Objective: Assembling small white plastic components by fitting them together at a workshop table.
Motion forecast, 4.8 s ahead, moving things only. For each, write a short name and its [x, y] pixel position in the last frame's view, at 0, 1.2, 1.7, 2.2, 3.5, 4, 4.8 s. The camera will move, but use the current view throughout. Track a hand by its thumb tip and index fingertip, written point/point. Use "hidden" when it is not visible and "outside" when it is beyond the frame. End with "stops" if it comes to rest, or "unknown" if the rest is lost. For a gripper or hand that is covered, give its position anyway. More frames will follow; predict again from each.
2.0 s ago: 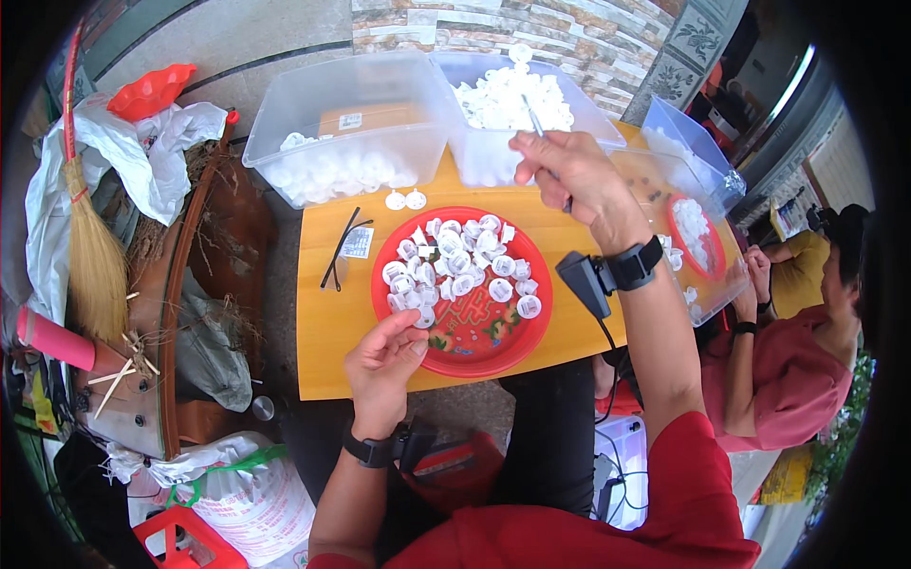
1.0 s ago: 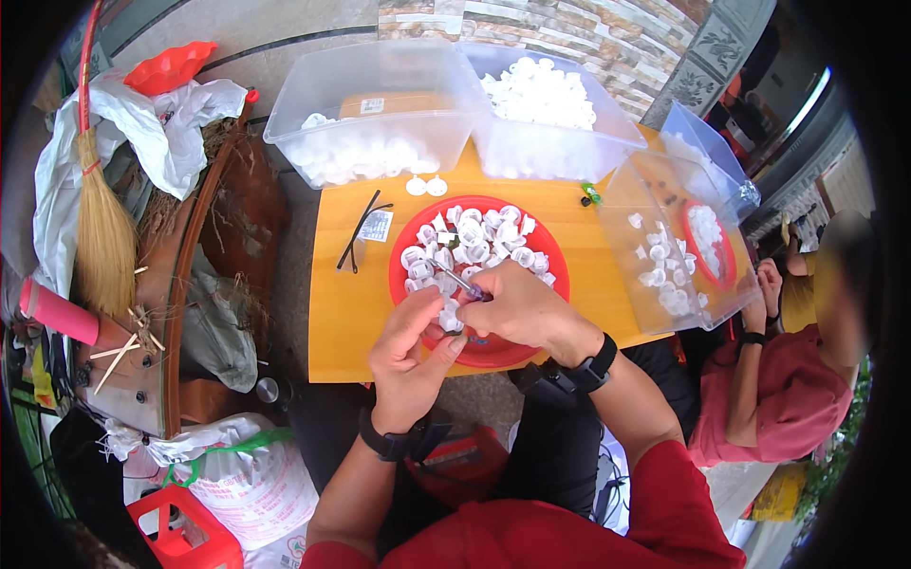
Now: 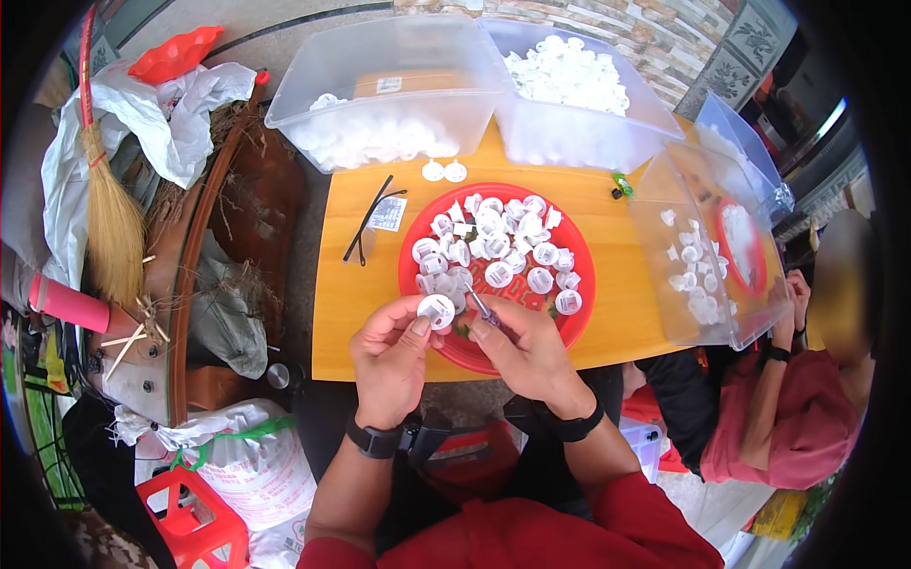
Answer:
small purple-handled screwdriver: [487, 313] [463, 333] [464, 333] hidden [474, 328] [470, 330] [466, 329]
right hand: [476, 331]/[465, 309] [480, 352]/[462, 315] [484, 355]/[463, 317] unknown

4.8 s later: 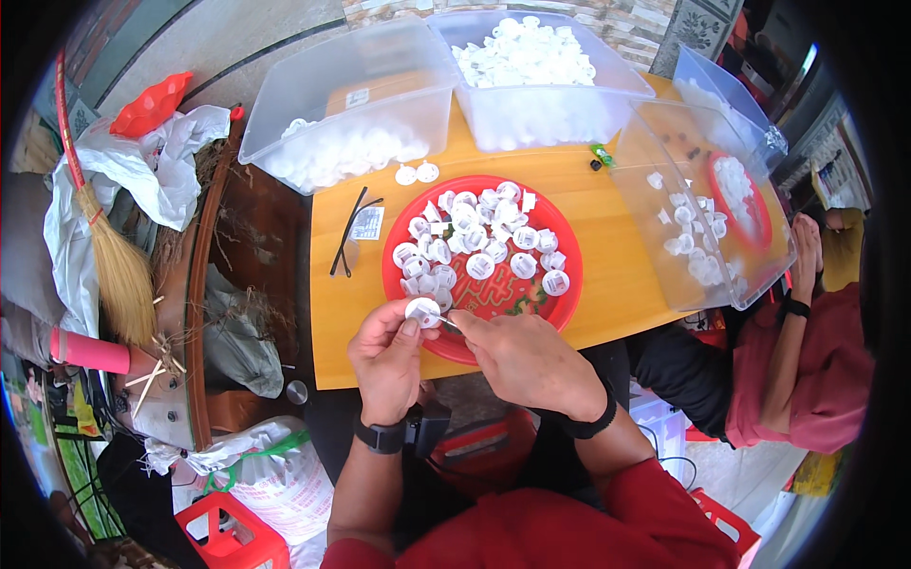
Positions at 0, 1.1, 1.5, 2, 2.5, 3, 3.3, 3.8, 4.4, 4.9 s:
small purple-handled screwdriver: [451, 324] [449, 323] [453, 324] [454, 324] [451, 321] [445, 325] [440, 323] [451, 330] [453, 329] [479, 307]
left hand: [416, 323]/[417, 299] [421, 329]/[420, 305] [427, 329]/[426, 308] [418, 319]/[409, 295] [420, 319]/[407, 294] [420, 321]/[407, 296] [428, 325]/[419, 305] [435, 329]/[430, 307] [437, 335]/[433, 308] [433, 332]/[421, 304]
right hand: [482, 350]/[465, 315] [477, 351]/[462, 322] [480, 351]/[461, 320] [471, 343]/[448, 318] [462, 340]/[443, 315] [459, 349]/[442, 319] [478, 357]/[467, 321] [492, 365]/[477, 323] [493, 357]/[473, 320] [467, 327]/[482, 325]

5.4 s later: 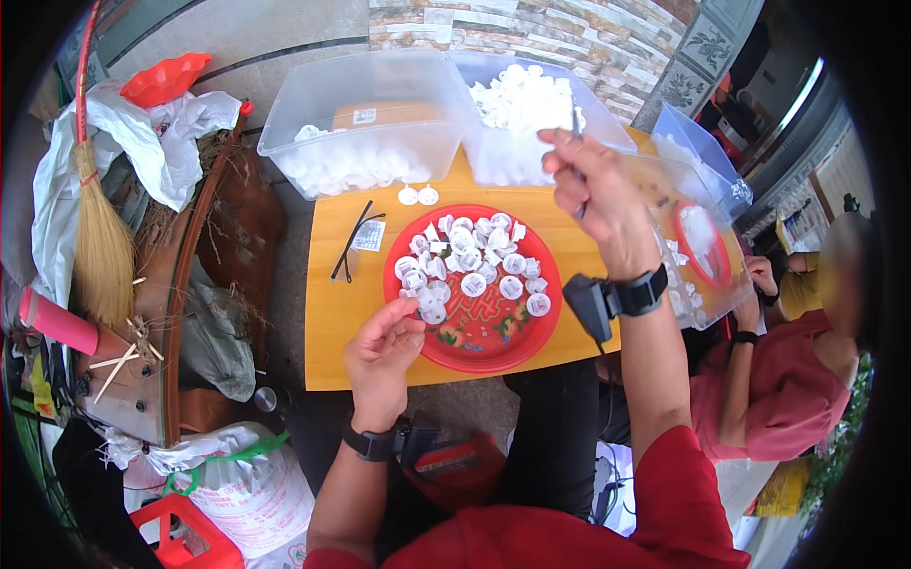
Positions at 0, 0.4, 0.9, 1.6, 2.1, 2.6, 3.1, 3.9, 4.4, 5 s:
small purple-handled screwdriver: [576, 142] [449, 279] [410, 286] [442, 293] [448, 302] [451, 313] [455, 312] [438, 331] stops
round white plastic component: [433, 312] [433, 312] [426, 318] [417, 328] [415, 320] [426, 327] [431, 329] [406, 314] stops
left hand: [419, 337]/[407, 301] [404, 324]/[400, 304] [404, 327]/[401, 305] [414, 334]/[409, 307] [420, 333]/[412, 304] [423, 339]/[421, 311] [426, 343]/[421, 316] [404, 326]/[395, 299] [405, 326]/[398, 300] unknown
right hand: [556, 138]/[547, 151] [447, 302]/[453, 293] [431, 310]/[435, 296] [430, 316]/[442, 330] [428, 327]/[428, 329] [439, 336]/[438, 338] [442, 335]/[438, 337] [459, 350]/[440, 323] stops

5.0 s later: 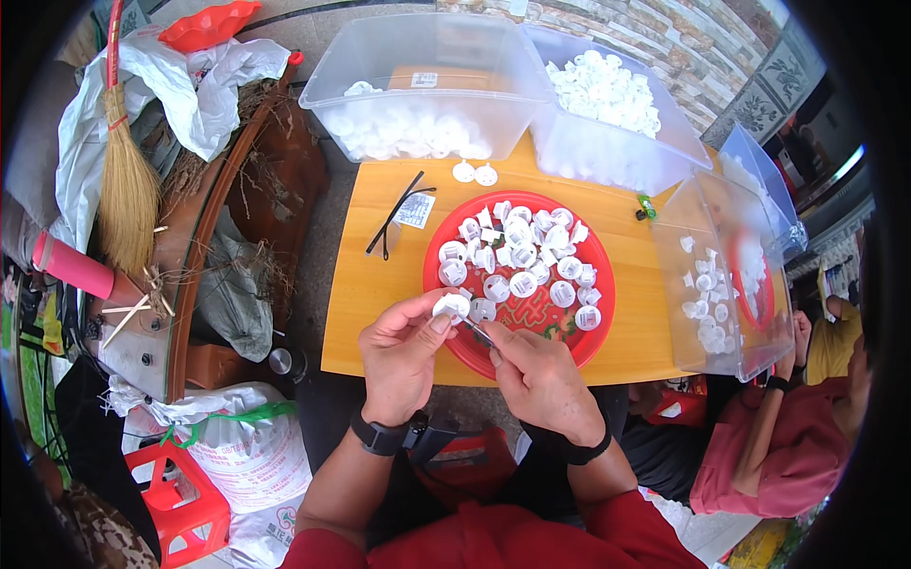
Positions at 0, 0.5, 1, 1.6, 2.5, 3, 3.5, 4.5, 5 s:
round white plastic component: [451, 309] [452, 310] [458, 320] [454, 318] [464, 321] [473, 325] [461, 315] stops
right hand: [498, 359]/[489, 325] [500, 357]/[487, 322] [508, 361]/[482, 313] [501, 361]/[478, 321] [513, 368]/[494, 324] [524, 374]/[504, 328] [523, 371]/[509, 326] [499, 359]/[486, 324] [497, 368]/[481, 327]

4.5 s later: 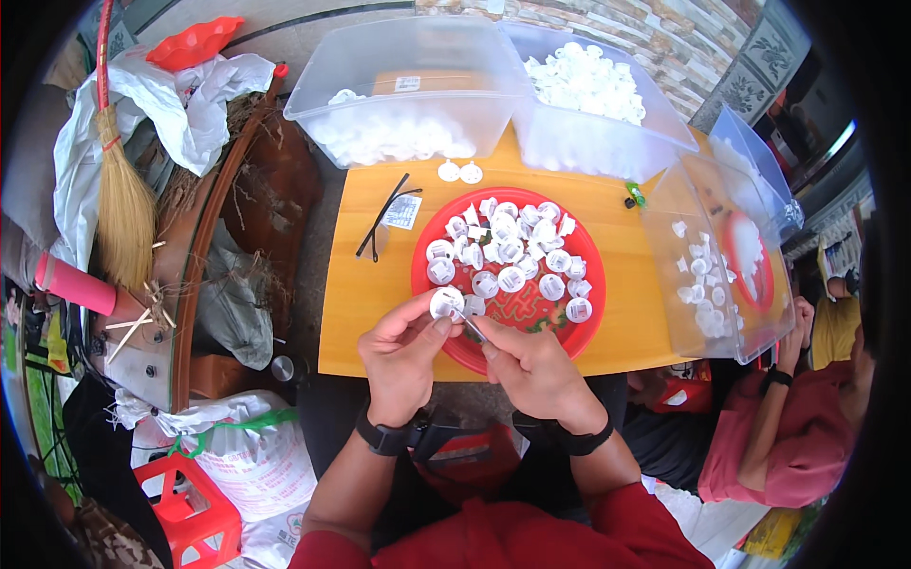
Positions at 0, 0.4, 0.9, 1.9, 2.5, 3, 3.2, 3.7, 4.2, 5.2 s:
small purple-handled screwdriver: [474, 329] [465, 327] [468, 332] [479, 336] [478, 337] [476, 334] [474, 330] [509, 328] [490, 304] [461, 287]
round white plastic component: [447, 303] [448, 308] [460, 319] [463, 322] [465, 326] [454, 314] [458, 317] [461, 316] [470, 316] hidden
left hand: [446, 323]/[440, 291] [448, 326]/[441, 295] [453, 330]/[454, 309] [451, 334]/[460, 308] [454, 334]/[458, 314] [449, 325]/[446, 301] [452, 328]/[449, 306] [455, 331]/[445, 309] [462, 336]/[451, 317] [430, 311]/[424, 290]
right hand: [490, 353]/[476, 319] [489, 362]/[470, 322] [498, 373]/[496, 336] [520, 374]/[501, 330] [518, 371]/[508, 335] [514, 369]/[499, 329] [510, 366]/[496, 326] [497, 344]/[496, 327] [485, 327]/[486, 326] [459, 304]/[471, 297]

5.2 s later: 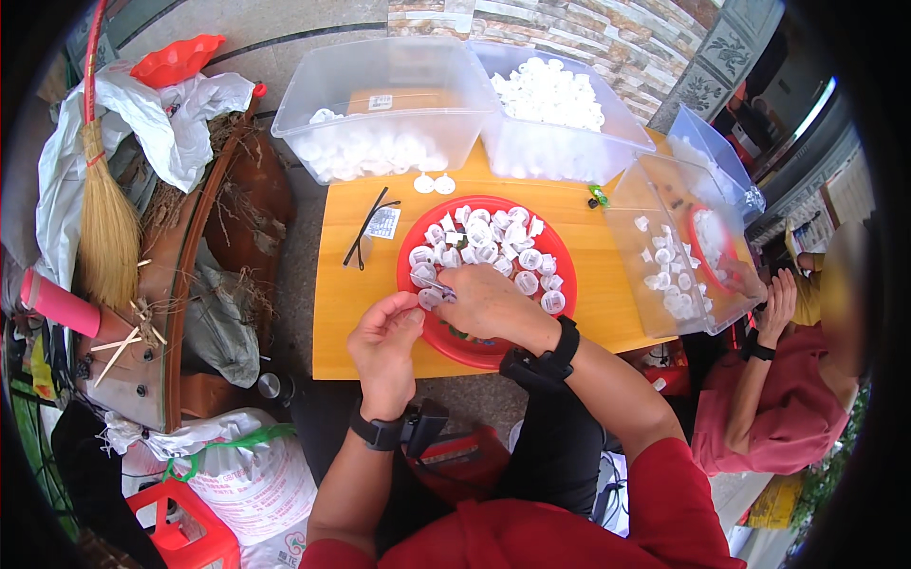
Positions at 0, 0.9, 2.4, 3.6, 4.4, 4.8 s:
small purple-handled screwdriver: [443, 290] [463, 293] [486, 321] [490, 321] [458, 326] [460, 326]
round white plastic component: [430, 297] [440, 316] [473, 333] [474, 340] [425, 303] [430, 305]
left hand: [416, 313]/[409, 294] [433, 326]/[435, 300] [469, 350]/[463, 322] [463, 353]/[460, 327] [426, 321]/[416, 291] [433, 322]/[424, 291]
right hand: [442, 305]/[452, 299] [444, 313]/[456, 319] [474, 342]/[470, 323] [489, 337]/[484, 328] [482, 349]/[459, 310] [481, 350]/[460, 309]

